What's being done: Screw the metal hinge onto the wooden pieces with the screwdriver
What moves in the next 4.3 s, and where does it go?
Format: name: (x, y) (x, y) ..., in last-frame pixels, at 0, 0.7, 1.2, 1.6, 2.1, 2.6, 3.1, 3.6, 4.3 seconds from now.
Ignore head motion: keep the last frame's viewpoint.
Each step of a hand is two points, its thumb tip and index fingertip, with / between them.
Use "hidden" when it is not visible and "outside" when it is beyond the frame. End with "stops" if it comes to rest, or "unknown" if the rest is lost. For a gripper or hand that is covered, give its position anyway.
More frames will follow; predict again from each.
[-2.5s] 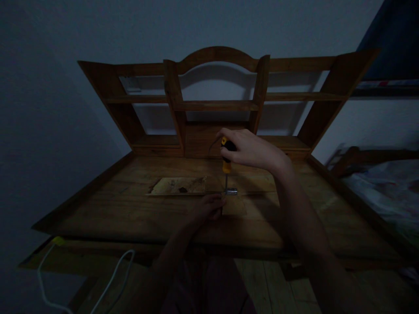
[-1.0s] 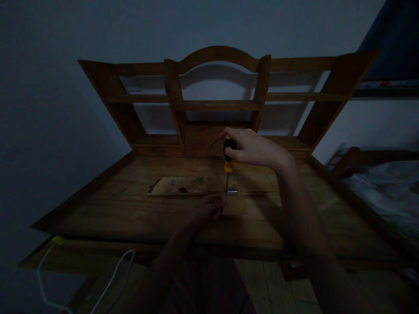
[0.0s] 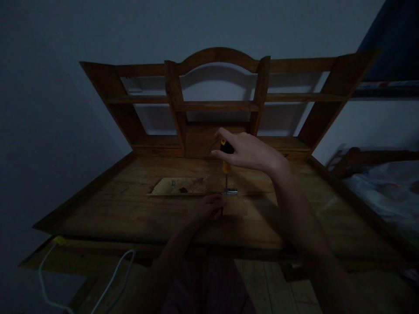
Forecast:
yellow and black screwdriver: (226, 166) (229, 166) (229, 165) (229, 166) (229, 166) (228, 166) (229, 166) (229, 167) (255, 140)
right hand: (219, 152)/(216, 140) (223, 150)/(222, 140) (223, 150)/(222, 141) (221, 153)/(221, 141) (223, 154)/(221, 140) (221, 151)/(222, 142) (221, 151)/(224, 145) (220, 152)/(224, 145) (257, 118)/(259, 114)

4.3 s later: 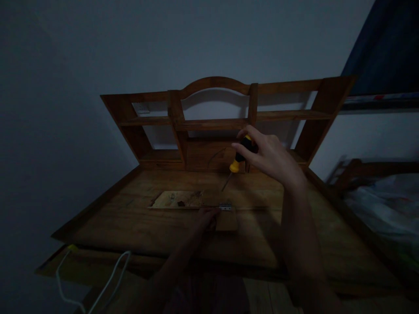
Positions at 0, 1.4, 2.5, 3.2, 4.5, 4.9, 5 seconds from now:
yellow and black screwdriver: (236, 163) (249, 151) (252, 163) (253, 163) (258, 160) stops
left hand: (221, 207)/(218, 218) (222, 206)/(222, 212) (215, 202)/(216, 211) (225, 210)/(231, 205) (231, 202)/(232, 204) stops
right hand: (237, 145)/(240, 140) (252, 133)/(255, 128) (249, 150)/(254, 149) (251, 149)/(257, 148) (257, 144)/(264, 142) stops

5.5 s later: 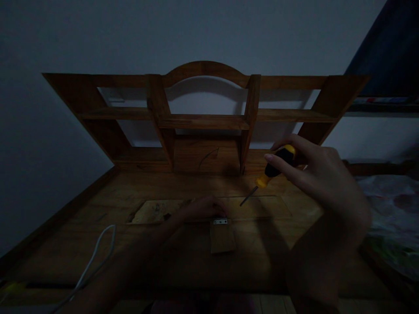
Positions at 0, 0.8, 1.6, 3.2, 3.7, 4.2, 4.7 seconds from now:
yellow and black screwdriver: (267, 176) (271, 175) (286, 171) (286, 172) (275, 175) (266, 173) (282, 205)
left hand: (226, 216)/(229, 217) (227, 215)/(227, 216) (213, 216)/(214, 215) unknown
right hand: (269, 158)/(275, 153) (275, 156)/(280, 153) (291, 151)/(298, 148) (292, 153)/(299, 149) (279, 157)/(289, 153) (267, 161)/(280, 136) (295, 184)/(296, 189)

